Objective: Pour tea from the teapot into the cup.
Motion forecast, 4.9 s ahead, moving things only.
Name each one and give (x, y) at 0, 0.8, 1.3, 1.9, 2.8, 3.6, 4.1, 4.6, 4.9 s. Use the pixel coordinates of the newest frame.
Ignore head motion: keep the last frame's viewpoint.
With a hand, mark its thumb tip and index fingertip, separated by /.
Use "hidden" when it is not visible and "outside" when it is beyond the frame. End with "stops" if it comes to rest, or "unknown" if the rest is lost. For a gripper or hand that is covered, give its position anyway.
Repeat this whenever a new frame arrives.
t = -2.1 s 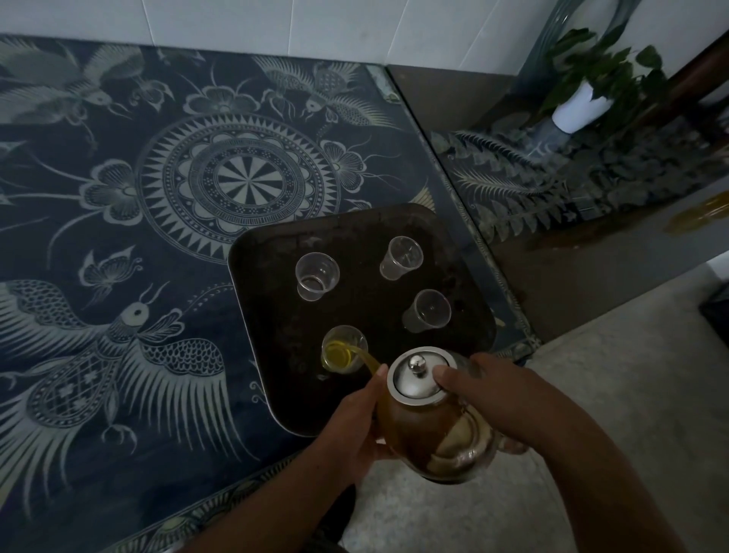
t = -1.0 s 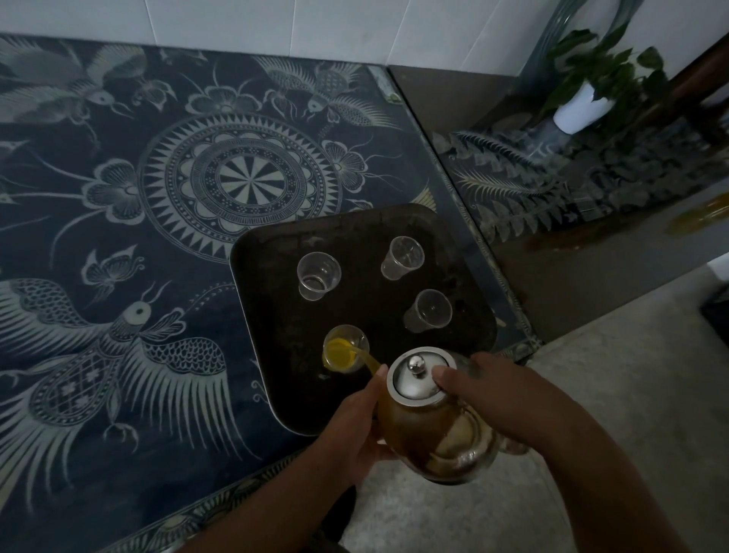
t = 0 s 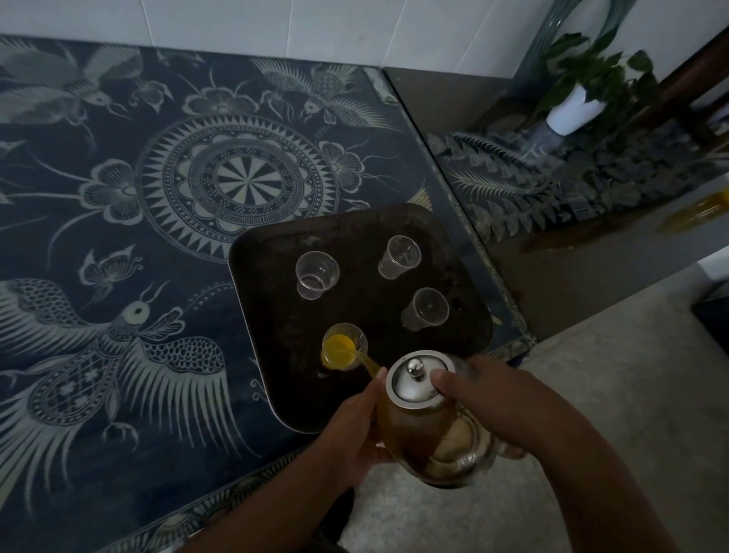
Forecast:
glass teapot with metal lid: (434, 422) (421, 423) (431, 425) (508, 384) (513, 367) (510, 360) (517, 355) stops
left hand: (382, 366)/(407, 378) (376, 365)/(392, 378) (400, 367)/(399, 379) (462, 337)/(470, 352) (469, 320)/(474, 337) (465, 318)/(473, 336) (467, 314)/(478, 333) stops
right hand: (428, 364)/(447, 367) (424, 369)/(437, 378) (453, 372)/(446, 381) (536, 345)/(521, 355) (540, 331)/(520, 332) (526, 311)/(521, 329) (525, 304)/(536, 324) (519, 301)/(529, 325) (515, 303)/(526, 326)

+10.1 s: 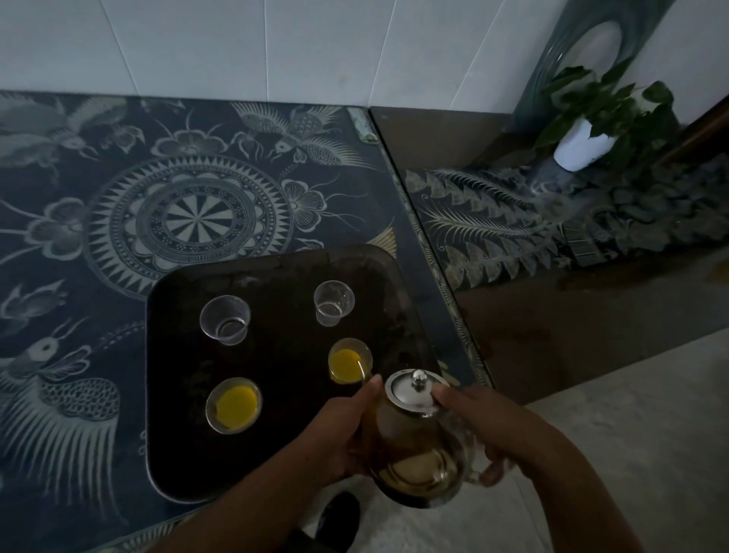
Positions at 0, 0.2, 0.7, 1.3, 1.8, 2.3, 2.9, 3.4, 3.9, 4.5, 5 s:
glass teapot with metal lid: (417, 439) (424, 436) (453, 433) (461, 376) (432, 324) (427, 303) (423, 299) (424, 302) stops
left hand: (379, 381)/(393, 406) (388, 372)/(393, 392) (423, 361)/(414, 389) (414, 318)/(424, 333) (380, 287)/(402, 296) (376, 283)/(398, 289) (372, 282)/(391, 289) (371, 287)/(394, 294) (372, 288)/(396, 296) stops
right hand: (434, 377)/(436, 409) (451, 380)/(444, 405) (489, 392)/(468, 405) (510, 351)/(477, 322) (449, 284)/(447, 265) (415, 253)/(430, 250) (411, 255)/(419, 253) (404, 254)/(424, 252) (399, 255)/(421, 259) stops

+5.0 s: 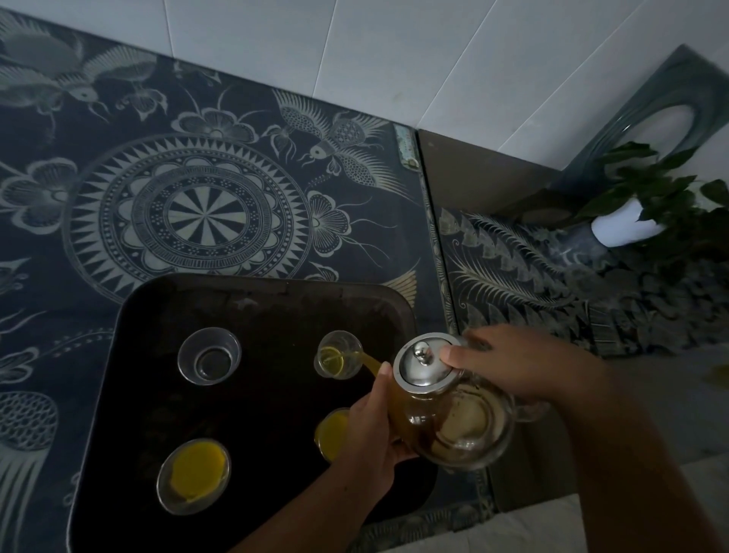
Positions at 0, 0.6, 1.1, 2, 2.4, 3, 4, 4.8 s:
glass teapot with metal lid: (450, 402) (449, 402) (453, 409) (451, 411) (450, 409) (453, 410) (446, 408) (466, 428)
left hand: (388, 365)/(417, 377) (388, 366)/(419, 375) (390, 371)/(423, 383) (387, 372)/(422, 384) (387, 371)/(422, 382) (388, 371)/(423, 382) (385, 363)/(412, 379) (405, 368)/(423, 381)
right hand: (431, 345)/(452, 347) (428, 344)/(451, 358) (427, 347)/(453, 353) (431, 351)/(448, 363) (427, 346)/(447, 359) (429, 346)/(455, 364) (430, 344)/(453, 360) (489, 380)/(478, 386)

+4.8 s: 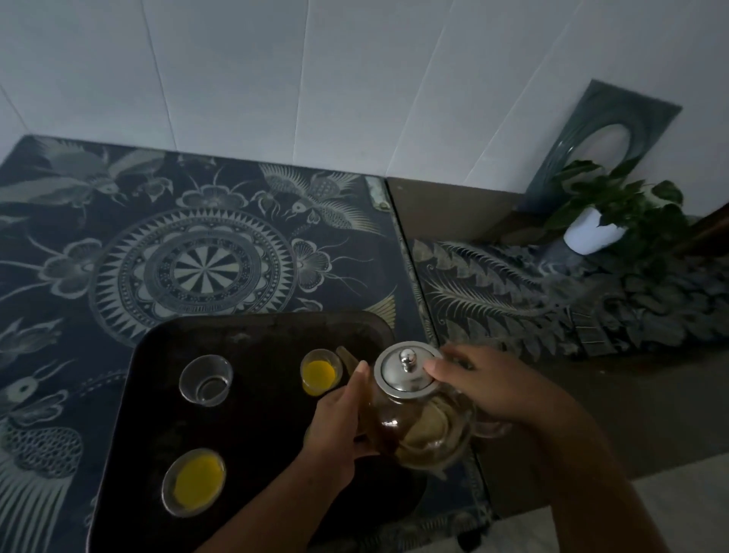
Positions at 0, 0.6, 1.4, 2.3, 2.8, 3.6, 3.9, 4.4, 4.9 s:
glass teapot with metal lid: (418, 407) (417, 454) (287, 468) (258, 434) (259, 427) (259, 428) (264, 420) (264, 407) (266, 409)
left hand: (365, 364)/(386, 377) (361, 384)/(373, 409) (220, 404)/(253, 421) (216, 380)/(251, 397) (217, 378)/(255, 396) (220, 382)/(258, 404) (220, 378)/(259, 401) (221, 366)/(258, 386) (222, 372)/(260, 391)
right hand: (421, 356)/(423, 369) (467, 423)/(431, 396) (300, 437)/(325, 377) (249, 373)/(268, 388) (231, 358)/(273, 383) (223, 353)/(271, 383) (236, 348)/(279, 378) (240, 331)/(277, 360) (233, 335)/(276, 366)

